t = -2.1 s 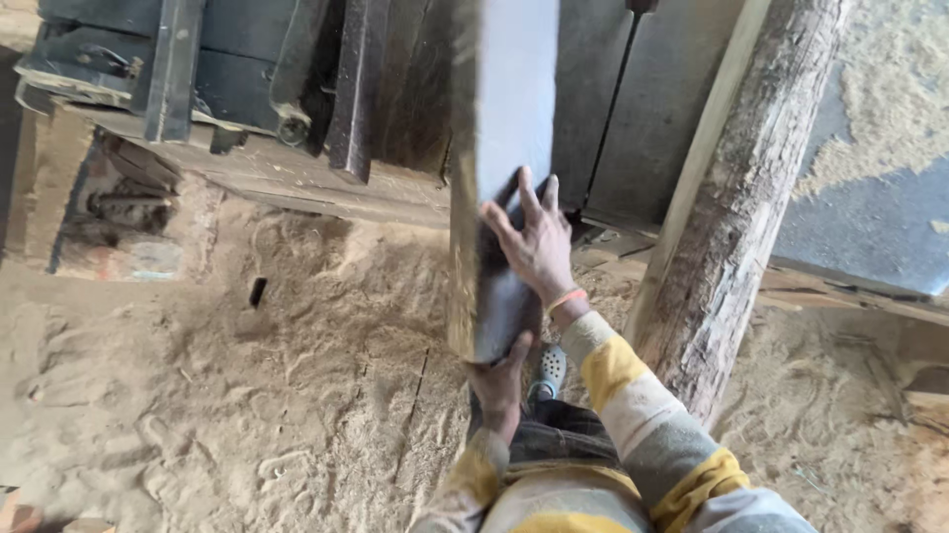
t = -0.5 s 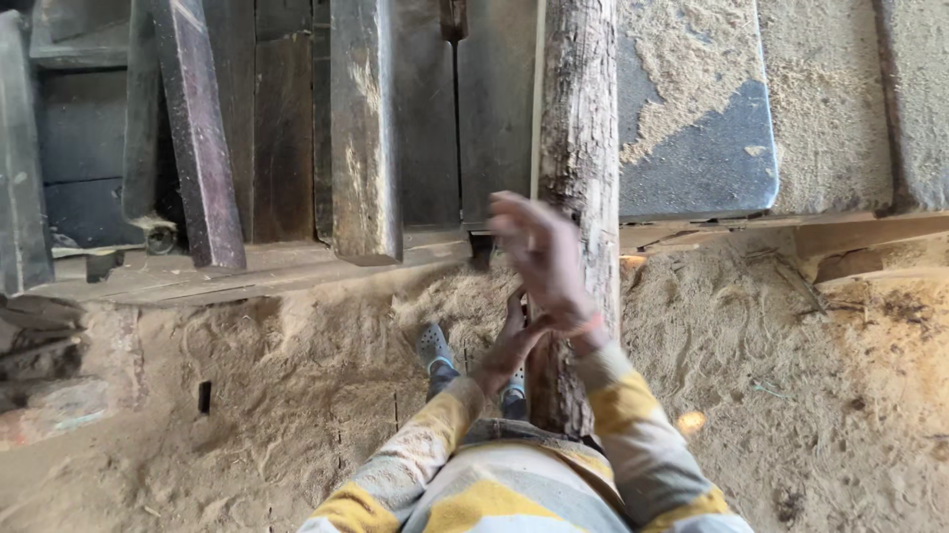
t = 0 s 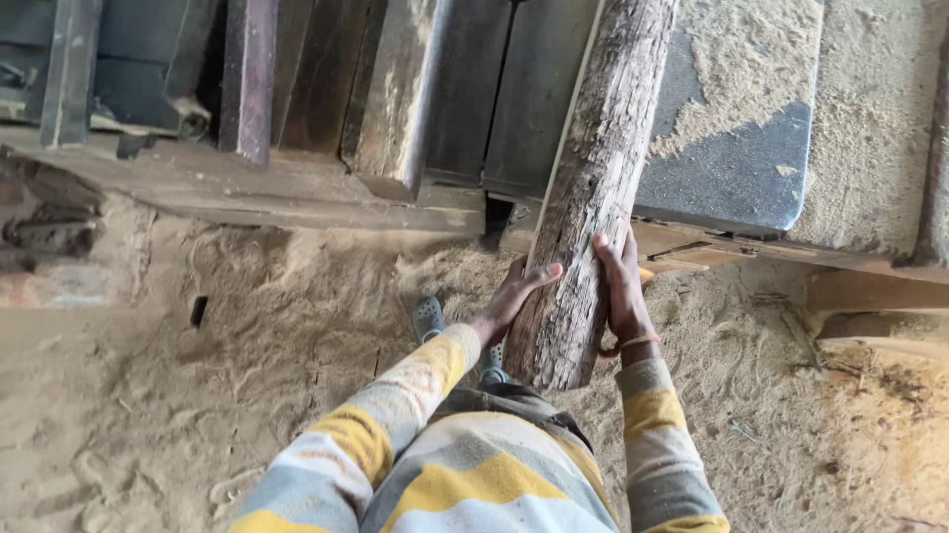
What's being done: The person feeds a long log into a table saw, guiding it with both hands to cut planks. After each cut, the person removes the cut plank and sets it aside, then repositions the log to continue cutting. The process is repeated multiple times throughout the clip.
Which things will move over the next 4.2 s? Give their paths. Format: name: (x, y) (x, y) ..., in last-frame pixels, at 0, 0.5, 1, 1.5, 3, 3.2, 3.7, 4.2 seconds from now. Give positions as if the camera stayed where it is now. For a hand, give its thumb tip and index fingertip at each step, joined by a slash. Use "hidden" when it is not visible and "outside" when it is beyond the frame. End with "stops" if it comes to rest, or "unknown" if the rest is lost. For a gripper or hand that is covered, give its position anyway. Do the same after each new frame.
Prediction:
long bark-covered log: (601, 163) (617, 157) (590, 206) (532, 362) (505, 340) (500, 346) (508, 341) (496, 392)
left hand: (549, 273)/(556, 261) (558, 268)/(548, 255) (518, 347)/(500, 323) outside/(458, 503) (447, 514)/(443, 466) (435, 529)/(443, 483) outside/(440, 491) outside/(451, 525)
right hand: (598, 241)/(625, 221) (635, 232)/(618, 221) (600, 310)/(583, 303) (537, 492)/(521, 463) (519, 448)/(527, 423) (516, 468)/(507, 445) (523, 476)/(524, 453) (543, 510)/(528, 494)

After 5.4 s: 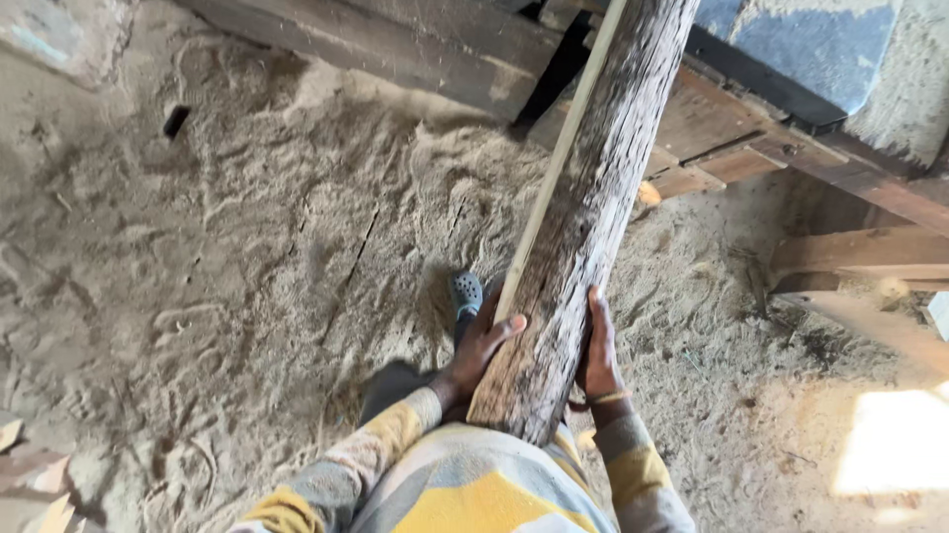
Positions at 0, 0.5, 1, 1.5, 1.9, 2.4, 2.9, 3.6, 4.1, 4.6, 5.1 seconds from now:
long bark-covered log: (598, 192) (607, 140) (619, 111) (621, 89) (630, 62) (645, 11) outside outside outside outside outside
left hand: (514, 328)/(503, 293) (532, 291)/(520, 259) (534, 261)/(516, 239) (541, 232)/(519, 213) (548, 212)/(529, 195) (564, 175)/(537, 154) (578, 131)/(557, 119) (615, 92)/(597, 83) (639, 48)/(628, 54) outside/(641, 5) outside
right hand: (604, 315)/(595, 289) (600, 273)/(613, 245) (586, 216)/(628, 198) (589, 185)/(637, 167) (599, 158)/(644, 143) (619, 105)/(664, 90) (639, 55)/(688, 47) (679, 6)/outside outside outside outside

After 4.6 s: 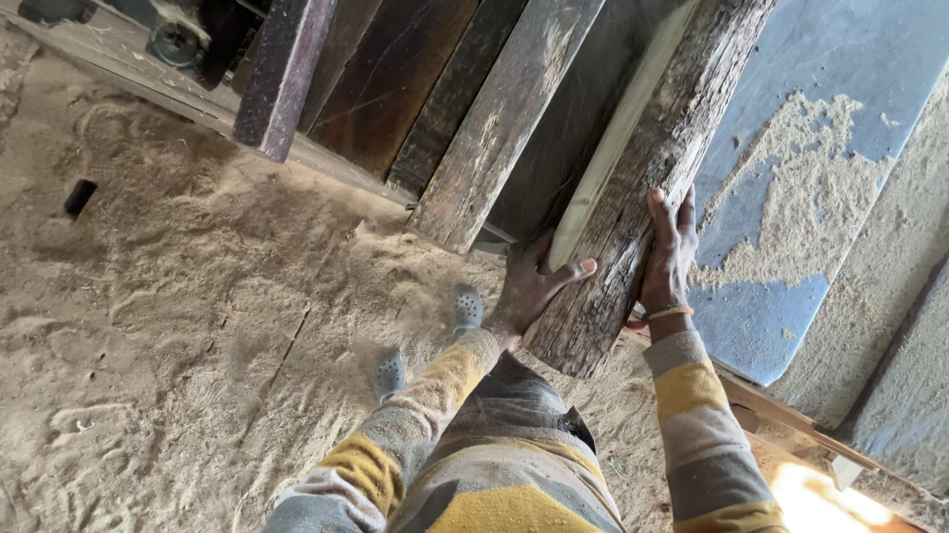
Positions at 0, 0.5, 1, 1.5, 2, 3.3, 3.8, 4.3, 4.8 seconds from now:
long bark-covered log: (655, 155) (678, 100) (712, 39) outside outside outside outside outside (624, 150)
left hand: (596, 267)/(566, 233) (609, 208)/(581, 192) (640, 145)/(606, 135) (636, 117)/(626, 116) (627, 163)/(612, 116) (758, 97)/(727, 74) (660, 124)/(633, 89) (590, 197)/(565, 168) (351, 72)/(339, 93)
right hand: (655, 197)/(694, 181) (680, 139)/(709, 128) (712, 75)/(739, 70) (758, 3)/(785, 9) outside outside outside outside (553, 71)/(542, 61)

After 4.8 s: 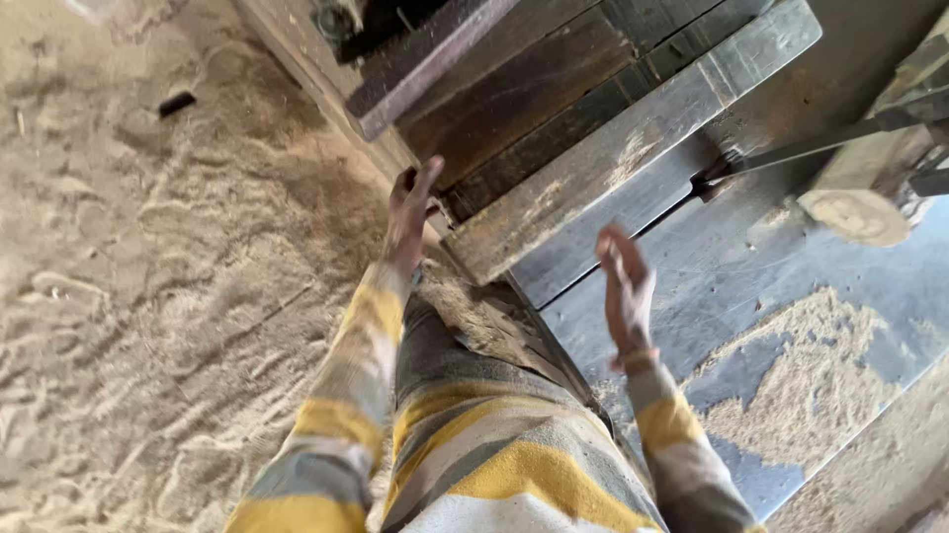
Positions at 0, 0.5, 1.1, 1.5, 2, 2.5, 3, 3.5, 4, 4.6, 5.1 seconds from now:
thick worn grey wooden beam: (638, 145) (615, 118) (610, 115) (596, 183) (568, 133) (557, 138) (542, 174) (526, 189) (530, 190) (526, 211) (530, 209)
reddish-brown wooden block: (519, 92) (515, 79) (517, 81) (508, 132) (497, 87) (443, 130) stops
thin grey wooden strip: hidden hidden outside outside outside outside outside (285, 24) (339, 206) (364, 195) (471, 161)
left hand: (432, 164)/(417, 168) (442, 130)/(421, 147) (434, 145)/(399, 148) (356, 247)/(341, 216) (322, 188)/(304, 168) outside outside (219, 193)/(232, 118) (178, 380)/(201, 294) (199, 280)/(228, 292) (303, 269)/(336, 283)
right hand: (606, 246)/(603, 226) (542, 129)/(642, 145) (535, 130)/(639, 137) (495, 217)/(603, 229) (457, 155)/(570, 171) (480, 156)/(577, 159) (441, 221)/(539, 210) (404, 215)/(427, 174) (353, 267)/(376, 264) (405, 259)/(495, 245) (447, 256)/(505, 237)

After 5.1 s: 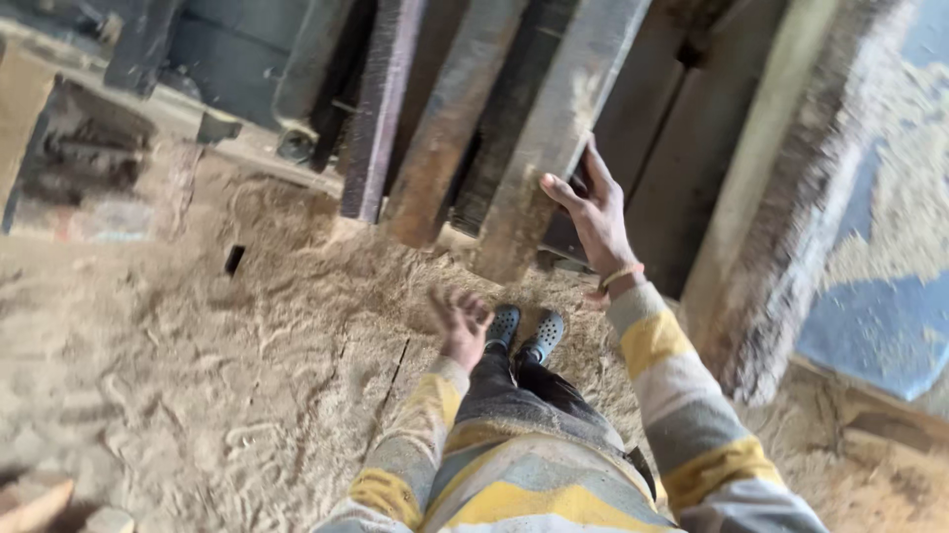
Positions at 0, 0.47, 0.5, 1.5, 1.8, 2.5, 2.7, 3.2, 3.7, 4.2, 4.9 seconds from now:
long bark-covered log: (793, 185) (823, 167) (822, 168) (647, 310) (597, 394) (556, 450) (552, 436) (549, 406) (552, 397) (552, 397) (555, 416)
left hand: (431, 280)/(459, 278) (603, 296)/(610, 308) (607, 297)/(613, 308) (541, 409)/(569, 416) (494, 492)/(529, 511) outside outside (451, 529)/(483, 529) (452, 510)/(488, 524) (454, 503)/(482, 512) outside/(492, 474)
right hand: (545, 177)/(580, 129) (768, 199)/(911, 154) (771, 197)/(919, 151) (656, 409)/(630, 384) (605, 498)/(586, 466) outside/(562, 522) outside/(567, 507) (552, 511)/(559, 475) (552, 499)/(565, 469) (555, 495)/(567, 464) (558, 495)/(562, 450)

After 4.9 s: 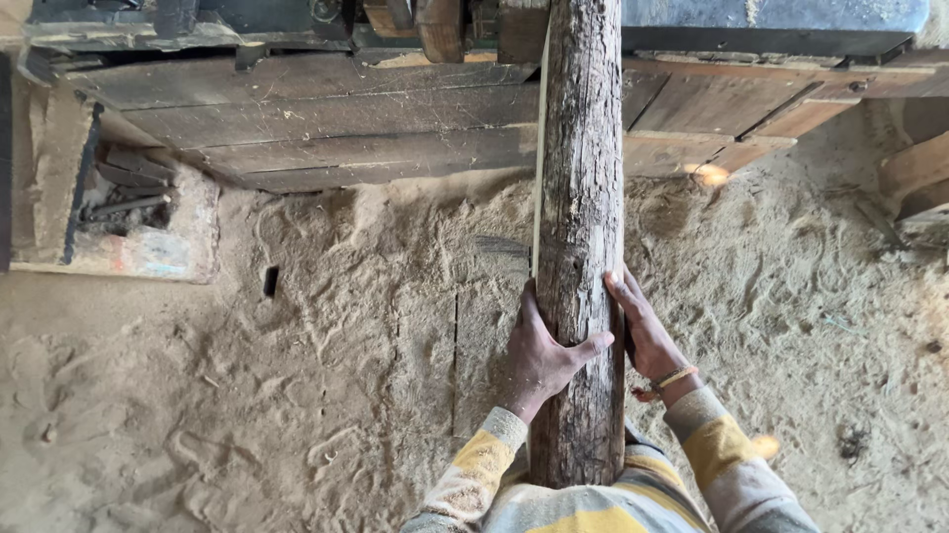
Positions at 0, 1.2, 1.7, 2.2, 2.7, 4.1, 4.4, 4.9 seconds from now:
long bark-covered log: (581, 215) (576, 190) (578, 179) (580, 169) (588, 155) (601, 116) (599, 109) (595, 97)
left hand: (606, 335)/(537, 283) (597, 304)/(541, 247) (598, 296)/(538, 238) (598, 281)/(541, 225) (604, 266)/(546, 212) (620, 232)/(557, 181) (619, 226)/(551, 172) (615, 205)/(542, 132)
right hand: (612, 277)/(610, 258) (600, 214)/(600, 204) (604, 199)/(597, 189) (605, 187)/(602, 176) (611, 170)/(601, 162) (623, 134)/(613, 128) (623, 126)/(612, 123) (618, 115)/(623, 114)

